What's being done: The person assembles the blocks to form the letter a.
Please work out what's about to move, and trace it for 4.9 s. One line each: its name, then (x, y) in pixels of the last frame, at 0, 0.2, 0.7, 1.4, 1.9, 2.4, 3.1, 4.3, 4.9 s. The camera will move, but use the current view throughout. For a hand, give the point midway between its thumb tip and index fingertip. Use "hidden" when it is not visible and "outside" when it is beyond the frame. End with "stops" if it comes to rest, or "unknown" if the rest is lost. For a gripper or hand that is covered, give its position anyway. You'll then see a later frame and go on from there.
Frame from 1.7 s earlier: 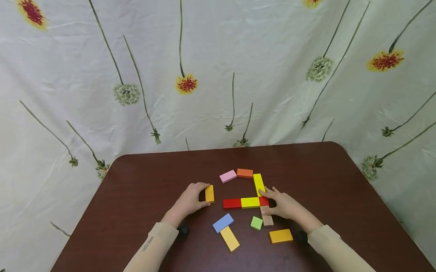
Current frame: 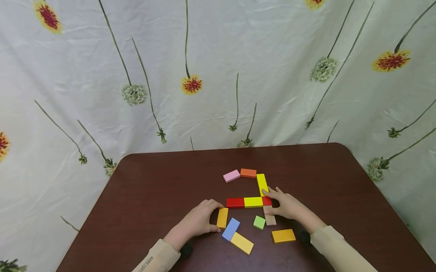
pale yellow rectangular block: (242, 243) (242, 243) (242, 243) (242, 243) (242, 243) (242, 243) (242, 243) (243, 251) (244, 255)
left hand: (214, 218) (214, 218) (214, 218) (214, 212) (219, 206) stops

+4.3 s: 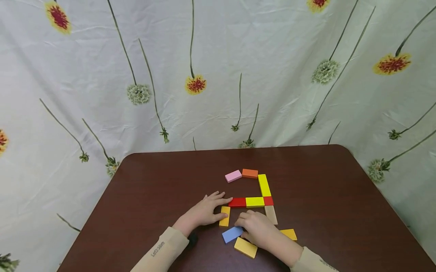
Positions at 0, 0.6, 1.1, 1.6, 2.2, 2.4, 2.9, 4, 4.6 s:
right hand: (229, 231) (231, 238) (230, 239) (229, 242) (228, 243) (227, 243) (226, 242) (241, 256) (249, 251)

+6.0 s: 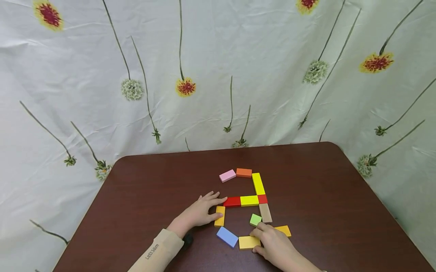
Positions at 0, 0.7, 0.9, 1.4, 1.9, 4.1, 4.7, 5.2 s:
green square block: (255, 220) (255, 220) (255, 220) (255, 220) (256, 221) (258, 227) stops
right hand: (244, 244) (243, 244) (243, 243) (241, 241) (249, 217) (248, 227) stops

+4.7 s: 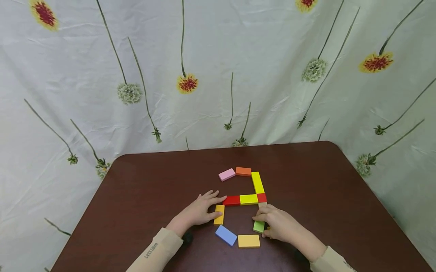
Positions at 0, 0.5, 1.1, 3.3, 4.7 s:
right hand: (249, 228) (250, 228) (245, 230) (249, 229) (242, 238)

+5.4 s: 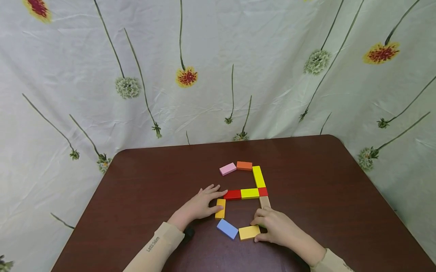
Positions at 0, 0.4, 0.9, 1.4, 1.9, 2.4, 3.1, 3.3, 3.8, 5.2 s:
right hand: (245, 233) (246, 233) (246, 234) (245, 233) (250, 226) (243, 232) (239, 231) (233, 232) (222, 235) (256, 217)

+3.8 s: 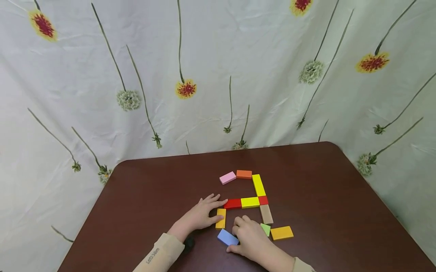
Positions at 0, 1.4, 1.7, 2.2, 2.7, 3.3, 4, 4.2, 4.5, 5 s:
right hand: (222, 244) (257, 225) (267, 236) (268, 235) (267, 232) (267, 231) (266, 232) (266, 231) (266, 230) (268, 212)

